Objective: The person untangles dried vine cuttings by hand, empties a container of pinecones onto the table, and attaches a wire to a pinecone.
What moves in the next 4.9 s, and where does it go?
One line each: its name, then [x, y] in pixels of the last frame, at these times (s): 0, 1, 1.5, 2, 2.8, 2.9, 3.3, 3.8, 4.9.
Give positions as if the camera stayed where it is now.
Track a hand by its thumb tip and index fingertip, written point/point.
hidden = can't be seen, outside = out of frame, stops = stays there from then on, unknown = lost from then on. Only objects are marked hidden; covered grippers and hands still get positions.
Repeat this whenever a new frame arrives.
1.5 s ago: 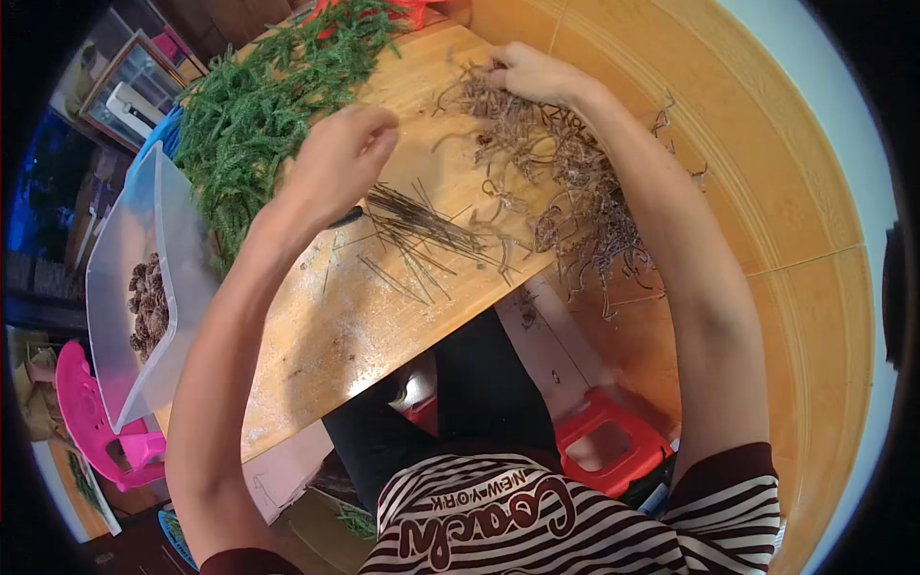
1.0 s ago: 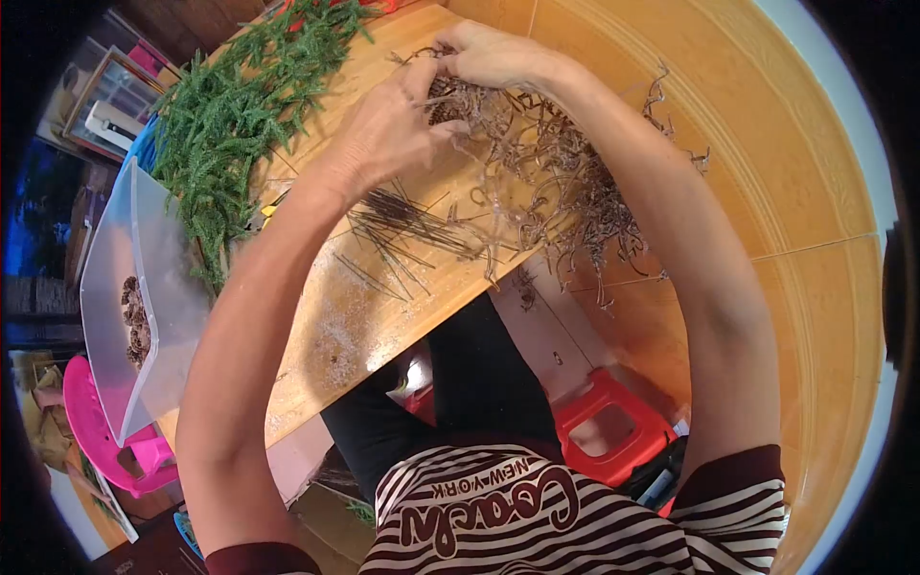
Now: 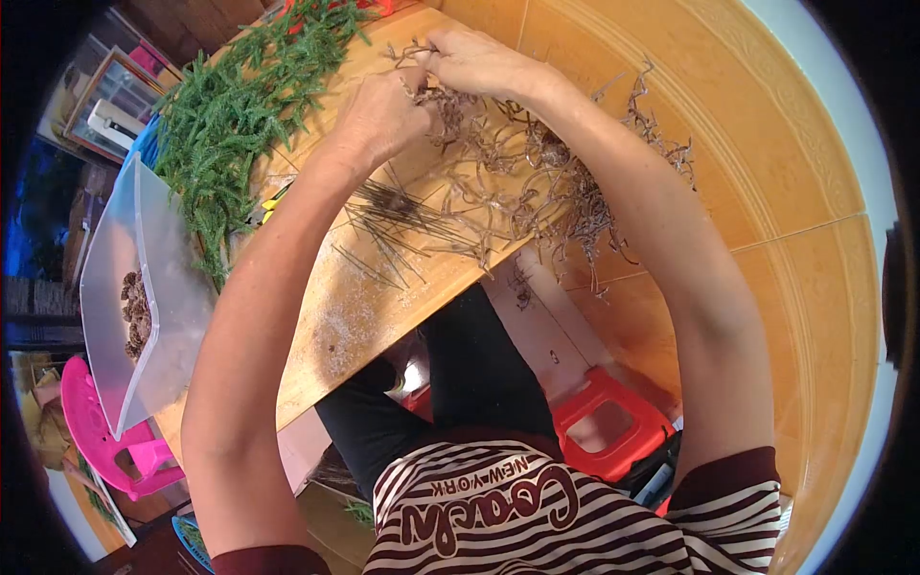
tangle of dried vines: [553, 165] [611, 157] [606, 156] [603, 156] [599, 147] [600, 146] [602, 143] [584, 138] [591, 113]
small brown pinecone: [443, 109] [405, 116] [386, 120] [409, 94] hidden hidden hidden hidden hidden
small brown pinecone: hidden [517, 206] [517, 206] [517, 206] [517, 206] [517, 206] [517, 206] [517, 206] [481, 131]
left hand: [426, 105]/[419, 80] [416, 118]/[406, 122] [395, 88]/[393, 111] [409, 105]/[394, 91] [116, 188]/[124, 163] [90, 261]/[90, 242] [290, 258]/[296, 191] [455, 148]/[463, 118] [467, 123]/[466, 132]
right hand: [427, 55]/[424, 52] [402, 54]/[412, 58] [394, 53]/[409, 68] [394, 56]/[406, 71] [417, 31]/[421, 41] [416, 25]/[419, 37] [394, 62]/[406, 64] [443, 40]/[449, 15] [540, 52]/[528, 36]

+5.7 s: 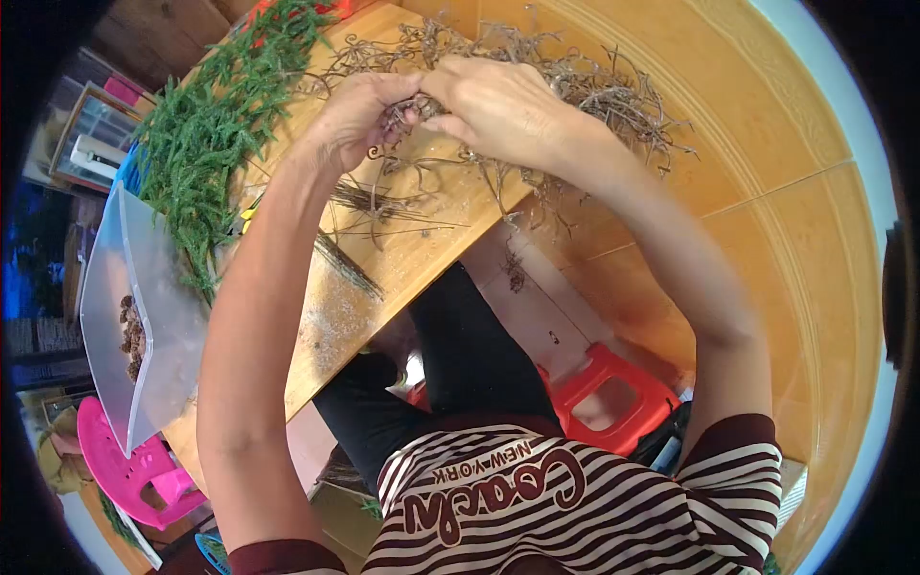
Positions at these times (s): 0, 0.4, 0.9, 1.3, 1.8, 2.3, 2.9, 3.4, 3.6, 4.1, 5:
tangle of dried vines: [582, 98] [540, 100] [540, 100] [540, 100] [540, 100] [538, 107] [529, 117] [524, 121] [519, 118] [523, 125] [533, 132]
small brown pinecone: [417, 109] [418, 111] [389, 132] [402, 165] hidden hidden hidden hidden hidden hidden hidden
left hand: [417, 72]/[418, 93] [415, 107]/[408, 133] [426, 135]/[422, 154] [398, 153]/[407, 160] [138, 201]/[148, 183] [107, 281]/[96, 256] [485, 73]/[474, 72] [497, 79]/[481, 53] [478, 54]/[472, 61] [506, 84]/[500, 94] [491, 56]/[486, 66]
right hand: [441, 111]/[447, 95] [425, 130]/[443, 110] [387, 112]/[386, 104] [413, 159]/[424, 143] [478, 36]/[485, 30] [522, 69]/[527, 60] [525, 74]/[517, 51] [525, 76]/[514, 29] [520, 77]/[515, 55] [527, 83]/[518, 65] [525, 88]/[518, 72]

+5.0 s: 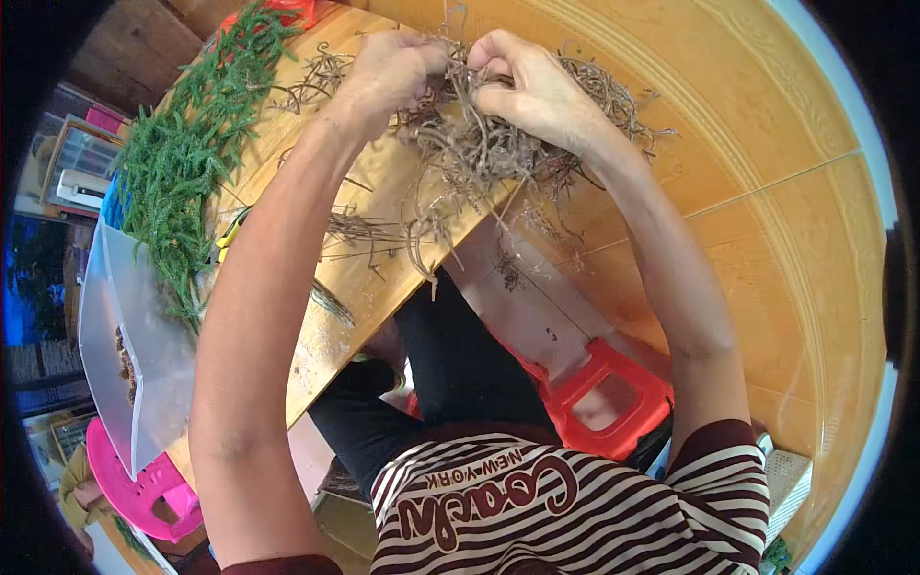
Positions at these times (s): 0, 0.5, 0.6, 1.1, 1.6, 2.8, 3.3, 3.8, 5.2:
tangle of dried vines: [496, 137] [493, 137] [495, 137] [487, 145] [486, 148] [474, 131] [475, 135] [470, 126] [488, 135]
small brown pinecone: hidden [433, 89] [442, 94] [433, 79] [437, 85] hidden [226, 170] hidden hidden
left hand: [445, 58]/[441, 68] [434, 58]/[438, 63] [444, 72]/[447, 73] [423, 77]/[416, 66] [427, 89]/[409, 82] [365, 107]/[370, 119] [213, 147]/[234, 135] [85, 326]/[72, 310] [433, 86]/[425, 76]
right hand: [485, 89]/[477, 71] [467, 76]/[474, 57] [465, 77]/[469, 54] [448, 85]/[441, 66] [455, 87]/[431, 64] [439, 54]/[450, 51] [441, 61]/[449, 58] [434, 66]/[444, 61] [447, 67]/[446, 72]

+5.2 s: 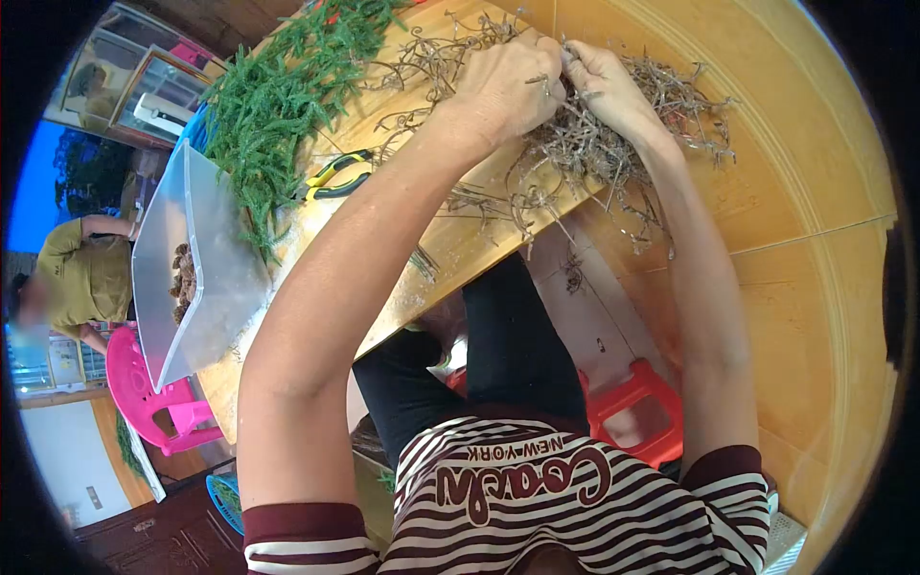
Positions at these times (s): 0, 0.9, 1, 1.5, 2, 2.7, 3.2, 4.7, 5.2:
tangle of dried vines: [589, 132] [582, 134] [590, 132] [569, 127] [579, 130] [567, 135] [574, 138] [580, 107] [585, 111]
small brown pinecone: hidden hidden hidden hidden hidden hidden [526, 119] [482, 140] [482, 120]
left hand: [548, 77]/[540, 66] [547, 61]/[532, 75] [556, 68]/[544, 82] [528, 85]/[525, 75] [537, 69]/[530, 69] [480, 98]/[471, 108] [524, 132]/[508, 123] [505, 149]/[476, 148] [501, 118]/[487, 116]
right hand: [559, 63]/[555, 67] [553, 56]/[549, 65] [559, 53]/[550, 58] [560, 60]/[555, 44] [540, 69]/[531, 60] [535, 59]/[538, 73] [532, 67]/[539, 79] [513, 132]/[504, 115] [517, 122]/[507, 110]

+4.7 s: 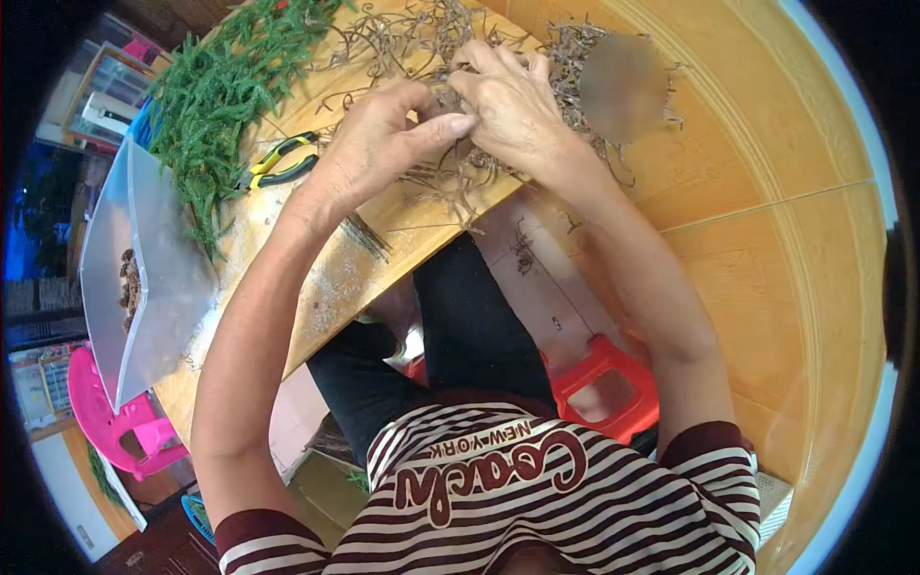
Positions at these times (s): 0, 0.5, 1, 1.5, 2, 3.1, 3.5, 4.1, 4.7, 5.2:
tangle of dried vines: [539, 79] [544, 84] [540, 79] [541, 75] [554, 68] [527, 87] [535, 80] [529, 80] [516, 75] [514, 61]
small brown pinecone: [437, 112] [436, 93] [444, 120] [441, 159] [450, 170] hidden hidden hidden hidden hidden
left hand: [461, 120]/[430, 122] [457, 90]/[442, 90] [435, 130]/[408, 124] [451, 127]/[464, 159] [453, 136]/[468, 161] [105, 260]/[109, 263] [94, 229]/[97, 222] [426, 73]/[419, 68] [459, 148]/[460, 140] [479, 107]/[466, 103]
right hand: [468, 105]/[459, 89] [472, 96]/[462, 84] [450, 107]/[457, 96] [432, 86]/[455, 96] [437, 81]/[447, 88] [449, 34]/[480, 42] [536, 6]/[558, 51] [540, 79]/[546, 94] [520, 42]/[514, 36] [558, 115]/[558, 104]

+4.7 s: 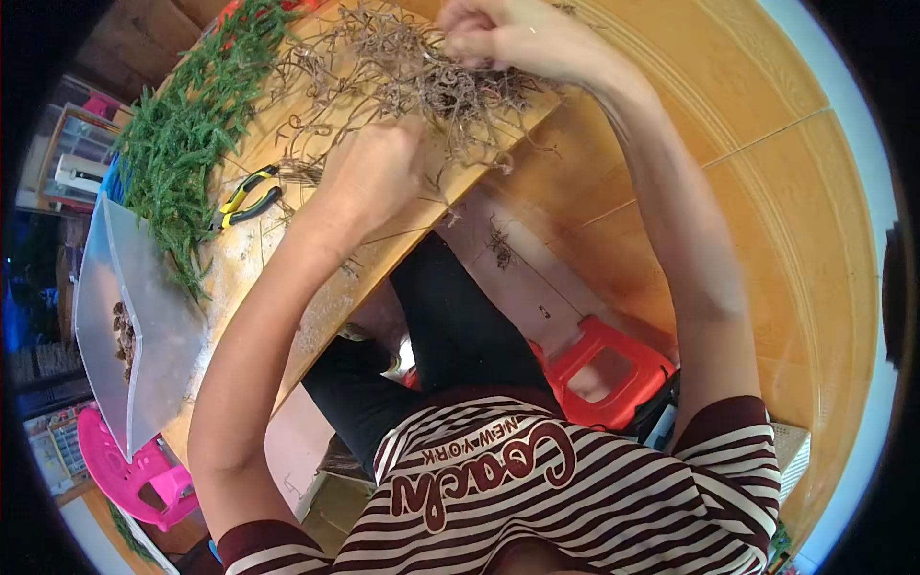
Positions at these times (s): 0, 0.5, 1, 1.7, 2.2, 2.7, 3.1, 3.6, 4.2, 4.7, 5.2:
tangle of dried vines: [446, 79] [447, 65] [456, 73] [469, 74] [428, 72] [429, 63] [438, 66] [457, 48] [469, 55] [465, 53] [462, 42]
small brown pinecone: hidden hidden hidden hidden [458, 96] [462, 90] [472, 93] [476, 107] hidden hidden hidden
left hand: [405, 157]/[406, 150] [419, 115]/[408, 114] [426, 118]/[423, 104] [443, 32]/[423, 21] [388, 22]/[398, 33] [392, 32]/[395, 38] [342, 43]/[339, 27] [444, 115]/[439, 102] [430, 101]/[430, 98] [439, 77]/[431, 87] [438, 84]/[436, 99]
right hand: [441, 47]/[438, 42] [497, 109]/[497, 98] [507, 90]/[500, 85] [467, 6]/[479, 28] [443, 81]/[465, 64] [471, 69]/[483, 56] [474, 78]/[492, 75] [473, 96]/[489, 108] [458, 170]/[462, 170] [541, 63]/[518, 64] [460, 83]/[470, 77]

